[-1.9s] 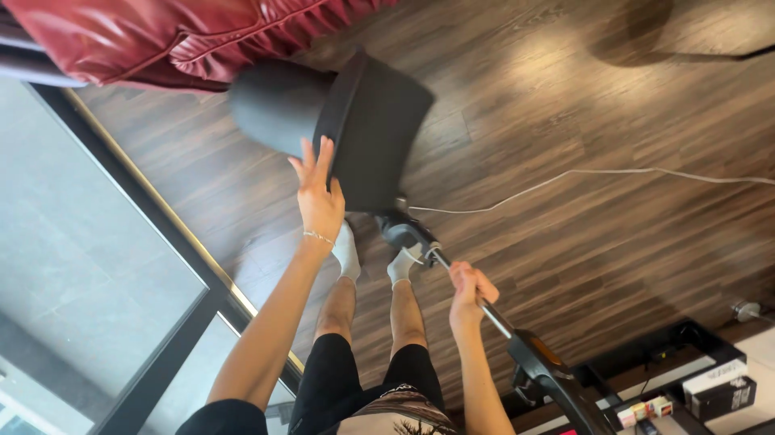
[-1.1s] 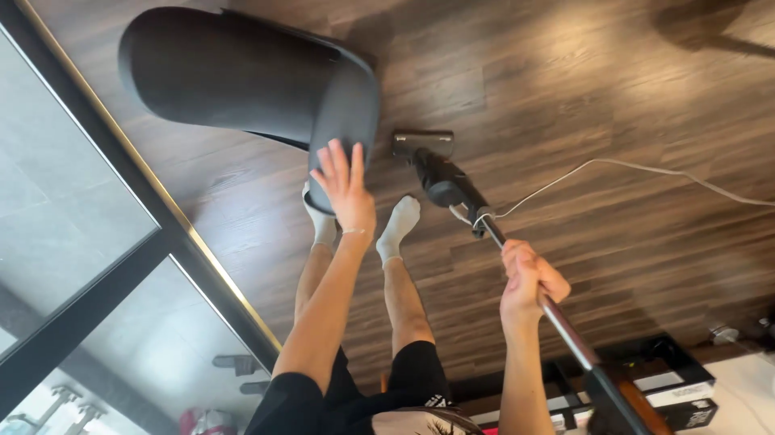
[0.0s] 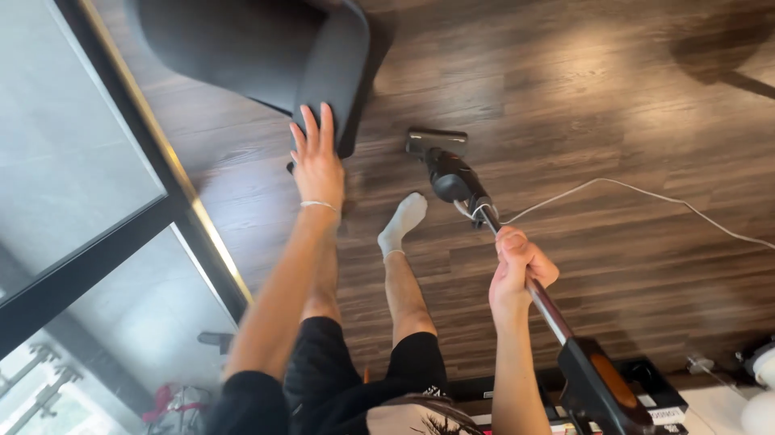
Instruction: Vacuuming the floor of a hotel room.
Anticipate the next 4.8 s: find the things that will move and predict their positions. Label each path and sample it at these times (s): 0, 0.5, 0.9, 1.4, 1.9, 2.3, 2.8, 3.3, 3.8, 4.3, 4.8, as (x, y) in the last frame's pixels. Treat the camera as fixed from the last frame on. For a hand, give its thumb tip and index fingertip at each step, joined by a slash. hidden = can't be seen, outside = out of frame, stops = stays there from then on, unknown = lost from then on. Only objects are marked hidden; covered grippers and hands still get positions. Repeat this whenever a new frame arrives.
black plastic chair: (266, 54) (185, 61) (123, 60) (89, 23) stops
black stick vacuum cleaner: (500, 233) (421, 201) (306, 148) (254, 159) (274, 178) (209, 136) (253, 217) (292, 307) (397, 394) (460, 389) (414, 400)
left hand: (327, 152)/(324, 106) (37, 115)/outside outside (132, 141)/(75, 132) (265, 213)/(294, 212) (192, 253)/(213, 216) (271, 365)/(263, 306) (332, 353)/(320, 310) (413, 415)/(413, 382) (376, 430)/(383, 390) unknown
right hand: (509, 242)/(508, 264) (449, 213)/(445, 241) (323, 174)/(327, 192) (236, 195)/(249, 194) (252, 187)/(260, 186) (217, 148)/(228, 147) (269, 240)/(270, 237) outside/(303, 401) outside outside outside

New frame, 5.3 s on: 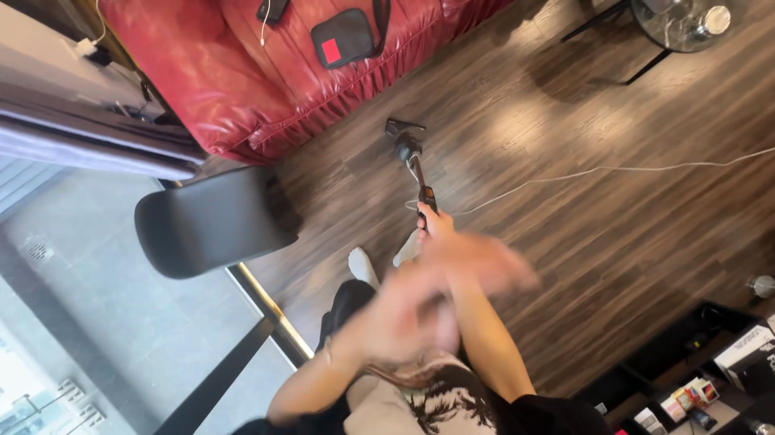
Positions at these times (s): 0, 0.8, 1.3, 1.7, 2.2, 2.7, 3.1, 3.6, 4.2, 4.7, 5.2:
black stick vacuum cleaner: (417, 169) (460, 115) (481, 95) (506, 90) (509, 90) (518, 99) (527, 106) (546, 163) (568, 115) outside outside
grey power cord with plug: (587, 170) (587, 170) (587, 170) (587, 170) (492, 176) (491, 155) (512, 146) (567, 183) (597, 168) (610, 98) (640, 53)
left hand: (480, 325)/(499, 283) (407, 190)/(410, 190) (407, 136)/(410, 139) (442, 138)/(442, 141) (460, 153)/(450, 151) (445, 150)/(437, 159) (452, 155)/(450, 163) (464, 198)/(461, 199) (496, 172)/(496, 174) (517, 101)/(524, 107) (533, 51)/(540, 56)
right hand: (419, 204)/(423, 213) (463, 145)/(463, 154) (459, 118)/(455, 130) (499, 109)/(486, 114) (491, 106)/(479, 114) (501, 116)/(490, 121) (509, 137)/(495, 150) (552, 198)/(546, 207) (568, 151)/(562, 161) (595, 25)/(589, 37) (606, 3)/(599, 18)

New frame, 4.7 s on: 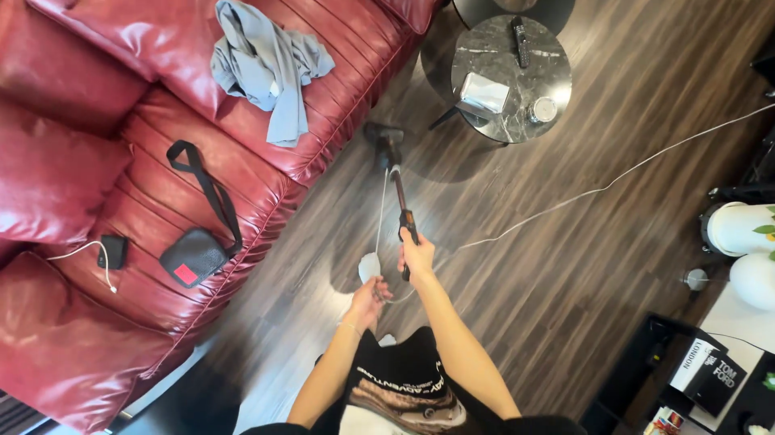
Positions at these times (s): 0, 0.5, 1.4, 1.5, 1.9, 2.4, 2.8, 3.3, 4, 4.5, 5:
black stick vacuum cleaner: (398, 193) (403, 174) (445, 178) (444, 202) (454, 226) (550, 303) (637, 385) (581, 383) (590, 248) (606, 267) (688, 244)
grey power cord with plug: (460, 248) (470, 206) (493, 207) (495, 214) (497, 238) (532, 279) (514, 300) (568, 310) (557, 215) (644, 208) (687, 197)
left hand: (374, 277)/(383, 279) (368, 236)/(378, 235) (383, 248)/(390, 245) (379, 252)/(385, 250) (395, 271)/(404, 270) (437, 315)/(441, 316) (430, 335)/(423, 329) (505, 343)/(499, 337) (489, 279)/(481, 277) (553, 245)/(542, 240) (590, 234)/(579, 227)
right hand: (403, 230)/(403, 239) (403, 215)/(402, 228) (449, 219)/(448, 230) (445, 241)/(443, 253) (446, 257)/(449, 266) (529, 357)/(533, 360) outside (560, 433)/(559, 433) (571, 282)/(569, 289) (580, 300)/(576, 306) (660, 263)/(655, 268)

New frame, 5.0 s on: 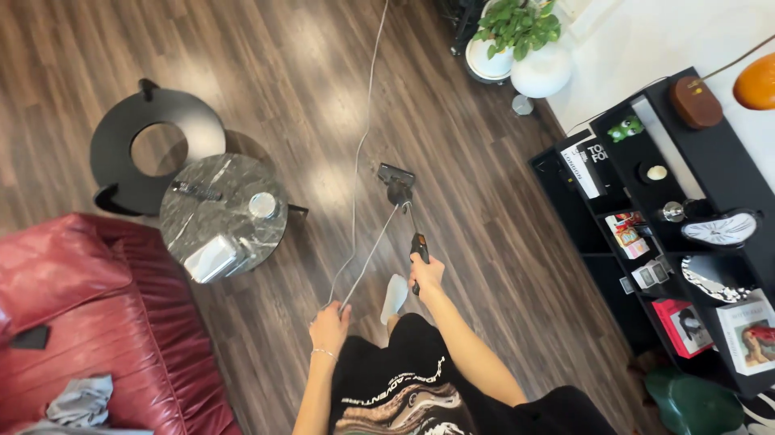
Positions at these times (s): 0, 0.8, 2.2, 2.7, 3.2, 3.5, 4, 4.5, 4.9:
black stick vacuum cleaner: (409, 220) (462, 132) outside outside outside outside outside outside outside
grey power cord with plug: (355, 217) (369, 121) (376, 85) (373, 29) outside outside (236, 17) stops
left hand: (348, 306)/(341, 306) (397, 146)/(395, 152) (390, 30)/(389, 39) outside outside outside outside outside outside
right hand: (411, 254)/(414, 260) (457, 165)/(460, 172) outside outside outside outside outside outside outside

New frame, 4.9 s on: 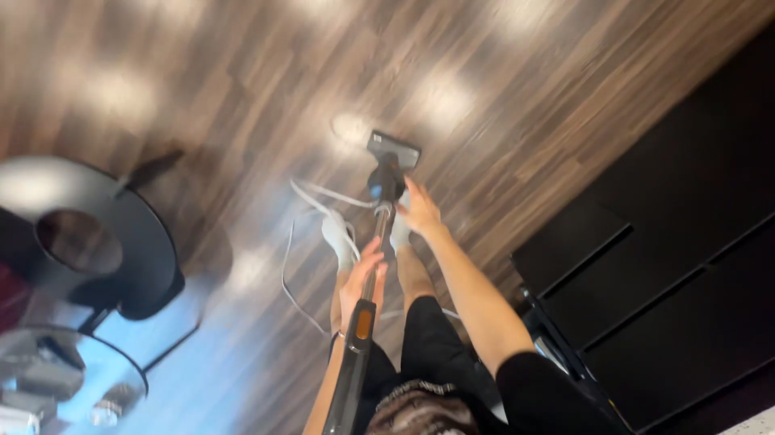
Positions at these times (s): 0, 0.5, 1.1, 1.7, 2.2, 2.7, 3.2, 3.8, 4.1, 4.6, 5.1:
black stick vacuum cleaner: (379, 236) (378, 226) (394, 257) (401, 303) (440, 367) (513, 402) (686, 422) outside outside outside outside
grey power cord with plug: (291, 236) (291, 236) (291, 236) (291, 236) (291, 236) (291, 236) (291, 236) outside outside hidden hidden
left hand: (384, 268)/(381, 257) (378, 257)/(378, 249) (407, 282)/(403, 258) (399, 274)/(401, 251) (419, 335)/(442, 325) (560, 420)/(538, 371) outside/(704, 387) outside/(774, 368) outside outside outside
right hand: (395, 205)/(406, 176) (391, 199)/(393, 172) (410, 253)/(404, 240) outside/(411, 402) (423, 400)/(449, 369) outside outside outside outside unknown

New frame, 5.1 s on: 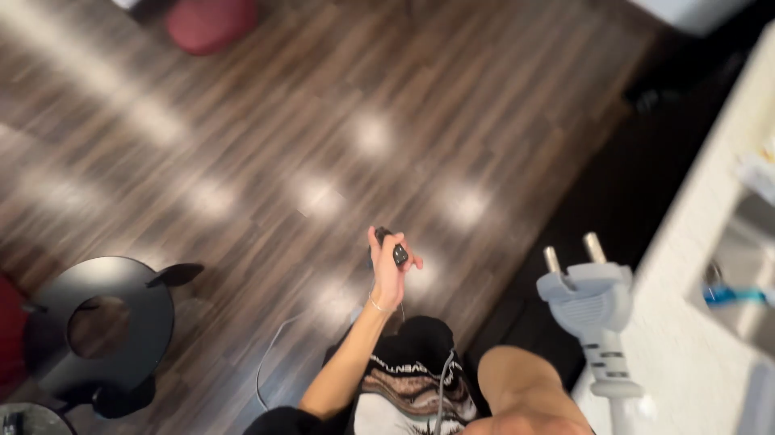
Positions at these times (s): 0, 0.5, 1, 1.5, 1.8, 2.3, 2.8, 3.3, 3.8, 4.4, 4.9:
black stick vacuum cleaner: (387, 248) (250, 152) (139, 51) outside outside outside outside outside outside outside outside
grey power cord with plug: (596, 320) (356, 113) (287, 58) (255, 58) (221, 52) (196, 62) (199, 85) (205, 96) (221, 143) (237, 159) (219, 86)
red plastic chair: (211, 24) (211, 24) (211, 24) (211, 24) (211, 24) (211, 24) outside outside (199, 3) (218, 8) outside
left hand: (399, 236)/(386, 222) (255, 128)/(239, 133) (127, 28)/(122, 44) outside outside outside outside outside outside outside outside
right hand: (505, 309)/(426, 338) (300, 51)/(285, 79) outside outside outside outside outside outside outside outside/(222, 5) outside

